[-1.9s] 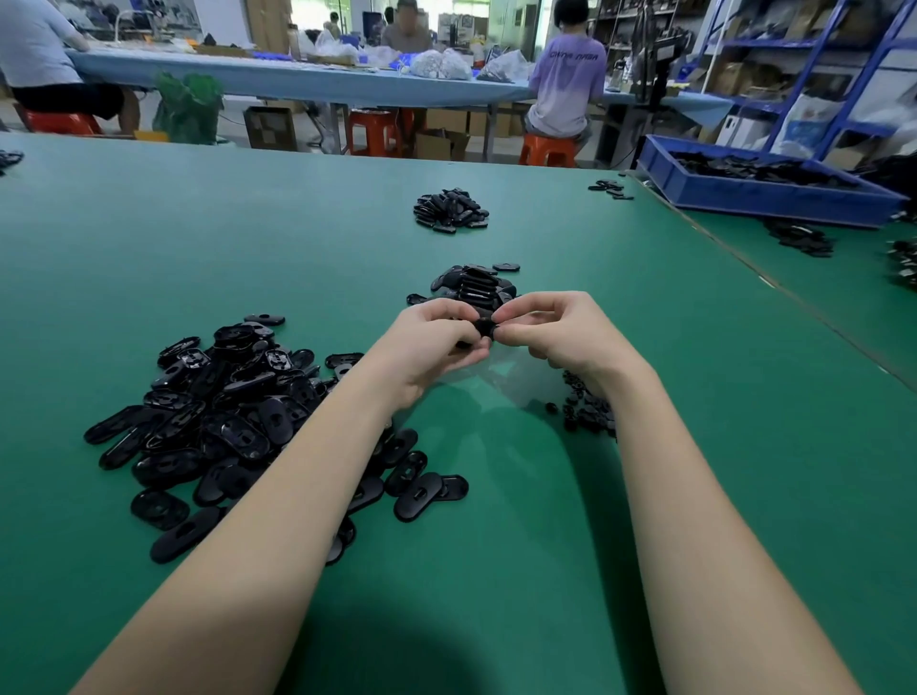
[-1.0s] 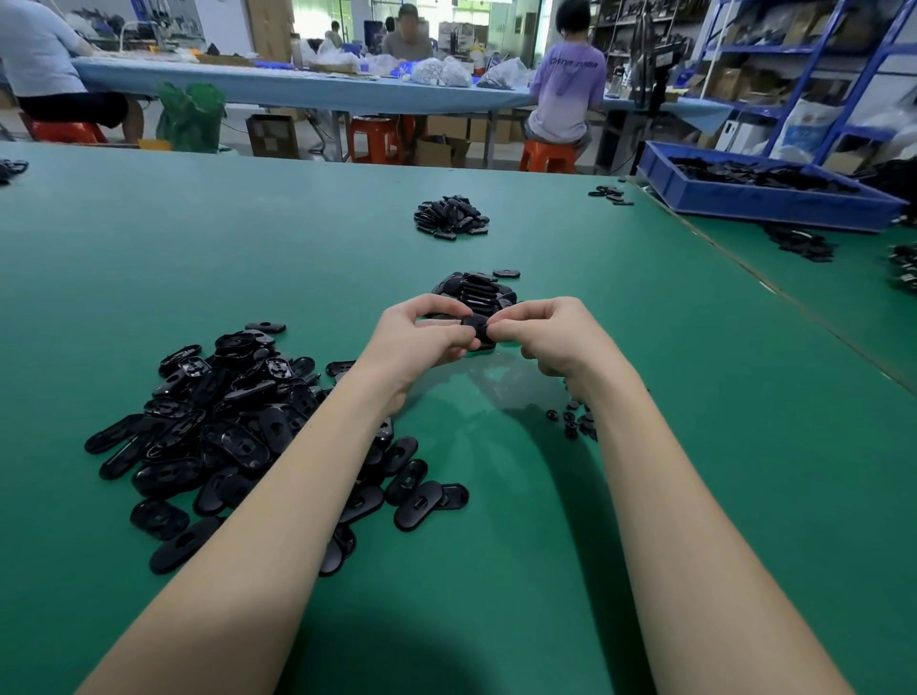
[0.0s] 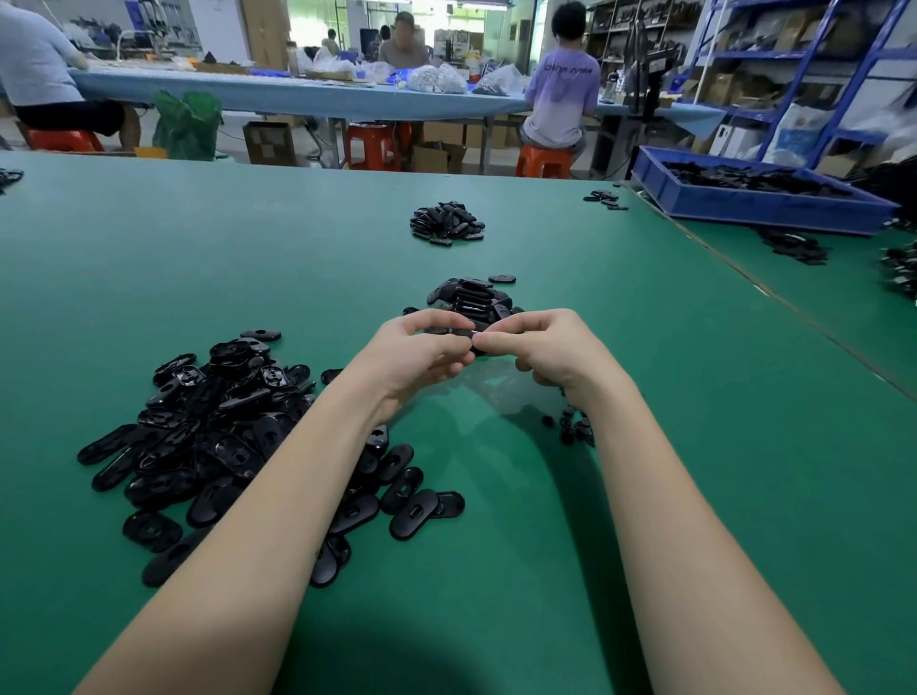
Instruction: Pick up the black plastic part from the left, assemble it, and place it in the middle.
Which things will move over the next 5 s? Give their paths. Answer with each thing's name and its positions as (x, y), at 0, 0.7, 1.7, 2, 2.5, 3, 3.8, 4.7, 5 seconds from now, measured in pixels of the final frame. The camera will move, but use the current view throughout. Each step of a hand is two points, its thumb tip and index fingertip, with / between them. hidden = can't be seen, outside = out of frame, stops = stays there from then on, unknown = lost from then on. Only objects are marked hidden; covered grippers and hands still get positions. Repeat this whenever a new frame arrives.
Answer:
black oval plastic part: (470, 337) (464, 339) (468, 341) (463, 344) (520, 311) (502, 310) hidden hidden hidden
left hand: (466, 350)/(470, 329) (468, 357)/(469, 339) (471, 358)/(472, 342) (464, 359)/(466, 344) (436, 326)/(439, 322) (429, 320)/(437, 327) (374, 391)/(374, 378) (387, 327)/(425, 330) (449, 350)/(464, 341)
right hand: (470, 337)/(482, 340) (475, 346)/(480, 348) (472, 353)/(486, 351) (471, 351)/(479, 348) (521, 306)/(529, 307) (508, 301)/(505, 303) (443, 367)/(439, 375) (488, 342)/(485, 352) (540, 391)/(542, 390)

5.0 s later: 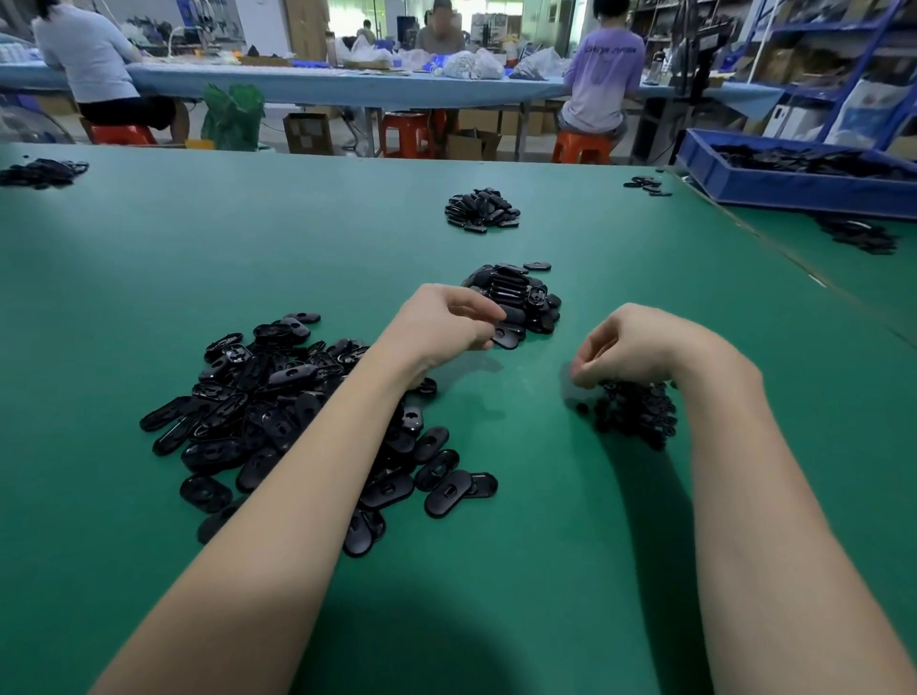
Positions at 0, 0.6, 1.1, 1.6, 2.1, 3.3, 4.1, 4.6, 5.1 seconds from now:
left hand: (484, 335)/(499, 326) (481, 354)/(497, 334) (499, 354)/(508, 329) (506, 351)/(513, 326) (497, 355)/(508, 329) (501, 342)/(510, 320) stops
right hand: (575, 379)/(576, 377) (573, 393)/(572, 390) (531, 339)/(528, 340) (524, 328)/(526, 331) (513, 331)/(522, 335) (520, 334)/(522, 330) (531, 325)/(525, 324) (529, 329)/(529, 339) (539, 325)/(541, 324)

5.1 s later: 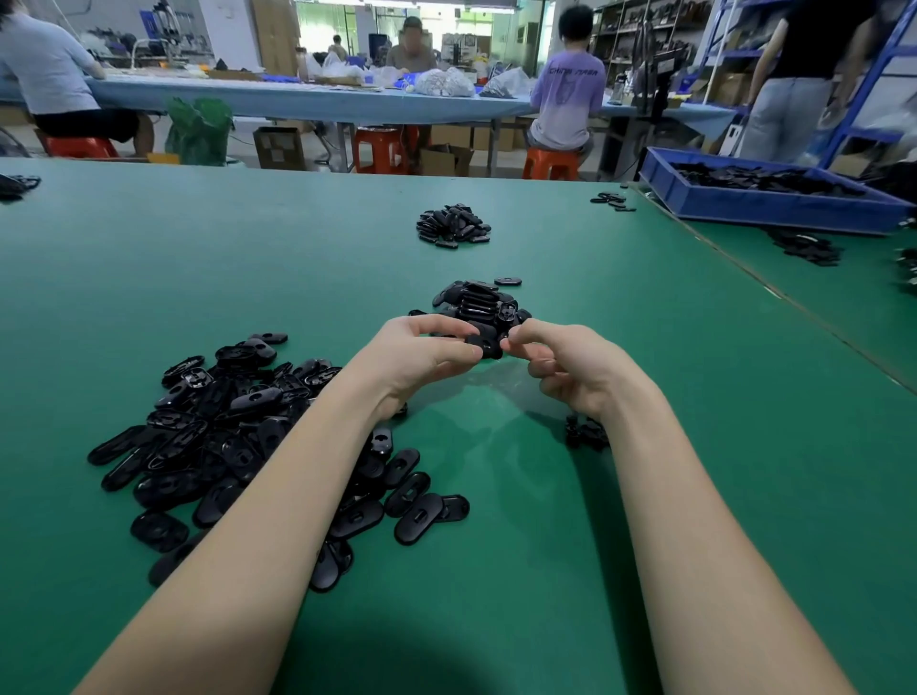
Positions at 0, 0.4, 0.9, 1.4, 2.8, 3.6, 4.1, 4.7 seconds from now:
black oval plastic part: (479, 341) (458, 347) (455, 346) (464, 341) (469, 345) (471, 349) (478, 331) (469, 330)
small black plastic insert: (504, 341) (501, 380) (498, 377) (488, 332) hidden hidden hidden hidden
left hand: (474, 357)/(476, 337) (453, 360)/(457, 341) (455, 362)/(459, 342) (454, 356)/(457, 336) (466, 363)/(465, 344) (471, 368)/(467, 352) (438, 331)/(437, 327) (416, 306)/(438, 322)
right hand: (508, 342)/(510, 340) (540, 356)/(528, 360) (502, 374)/(498, 373) (498, 336)/(489, 333) (474, 348)/(482, 350) (480, 357)/(486, 355) (486, 331)/(487, 319) (447, 374)/(447, 375)

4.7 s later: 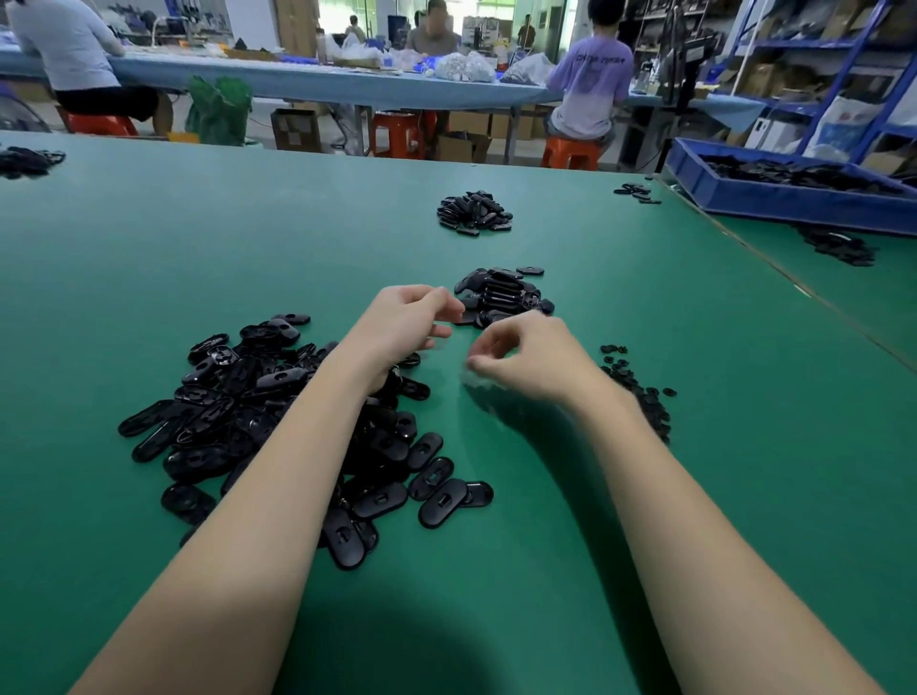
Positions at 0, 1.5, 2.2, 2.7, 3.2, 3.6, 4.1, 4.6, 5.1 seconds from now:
black oval plastic part: (411, 388) (508, 346) (516, 348) (514, 348) (510, 350) (506, 340) stops
left hand: (441, 292)/(463, 308) (490, 363)/(507, 340) (505, 362)/(515, 342) (509, 362)/(517, 341) (500, 362)/(515, 346) (499, 355)/(509, 343) stops
right hand: (470, 361)/(470, 362) (584, 404)/(591, 393) (532, 351)/(535, 348) (525, 351)/(530, 348) (513, 348)/(529, 349) (517, 348)/(524, 349) (510, 349)/(521, 353) (508, 350)/(518, 350) (512, 345)/(522, 341)

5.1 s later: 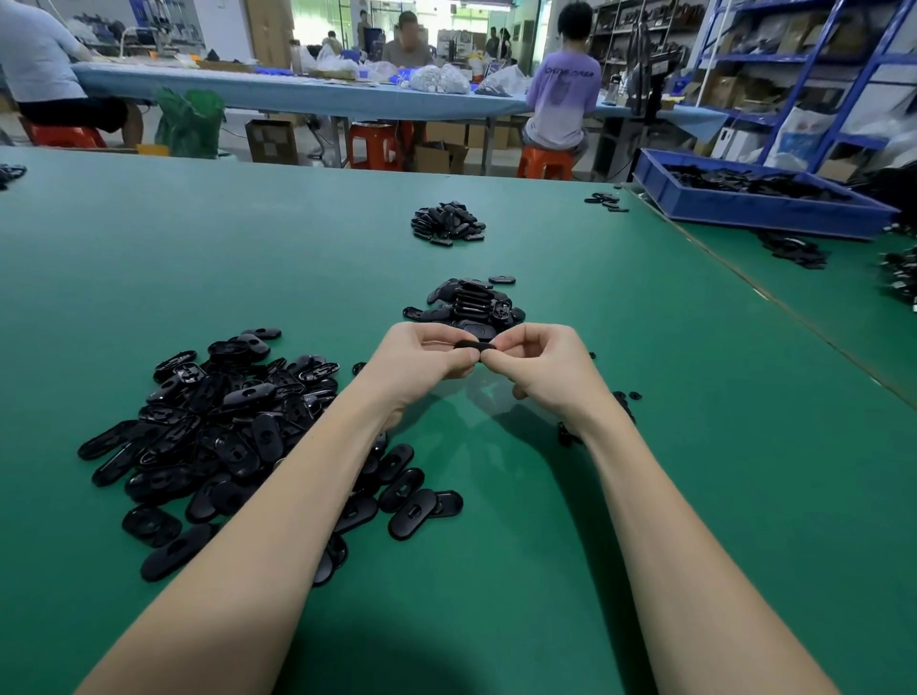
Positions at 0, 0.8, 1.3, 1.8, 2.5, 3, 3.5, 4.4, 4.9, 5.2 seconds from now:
black oval plastic part: (476, 345) (505, 296) hidden hidden hidden hidden hidden hidden hidden hidden
black oval plastic part: (358, 370) (358, 370) (358, 370) (376, 367) (482, 363) (484, 359) (484, 361) (486, 354) stops
small black plastic insert: hidden hidden hidden hidden hidden hidden (556, 371) (494, 352) (494, 345) (492, 344)
left hand: (473, 359)/(474, 347) (422, 325)/(439, 325) (402, 291)/(426, 323) (396, 307)/(411, 327) (474, 360)/(484, 353) (463, 364)/(481, 350) (463, 372)/(480, 354) (474, 357)/(488, 345) (478, 352)/(490, 337) (478, 353)/(488, 337)
right hand: (480, 354)/(491, 350) (520, 284)/(513, 285) (423, 377)/(415, 379) (392, 357)/(388, 354) (553, 354)/(542, 357) (580, 381)/(563, 381) (559, 370)/(563, 372) (502, 357)/(493, 356) (496, 349)/(499, 341) (495, 347)/(496, 346)

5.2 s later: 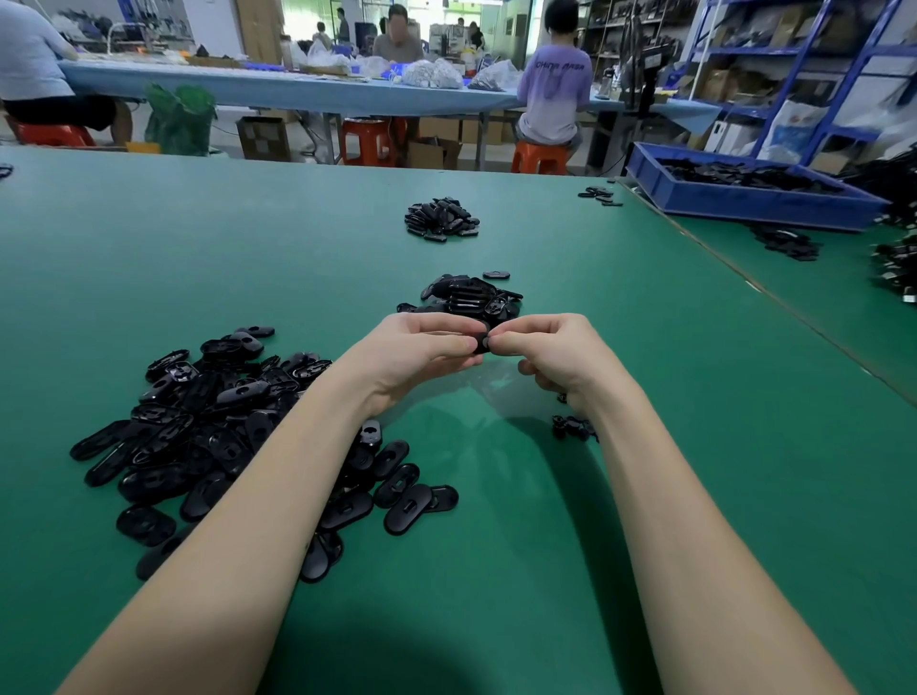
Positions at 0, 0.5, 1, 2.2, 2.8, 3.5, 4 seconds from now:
black oval plastic part: (480, 342) (478, 337) (481, 333) (471, 344) (476, 342) (481, 337) (481, 267)
left hand: (472, 349)/(482, 333) (468, 341)/(479, 328) (472, 337)/(481, 324) (474, 361)/(473, 342) (466, 350)/(471, 337) (477, 350)/(487, 330) (468, 269)/(480, 269)
right hand: (490, 342)/(490, 341) (486, 332)/(488, 333) (489, 333)/(494, 326) (479, 350)/(487, 349) (482, 346)/(485, 336) (493, 333)/(494, 327) (523, 316)/(522, 321)

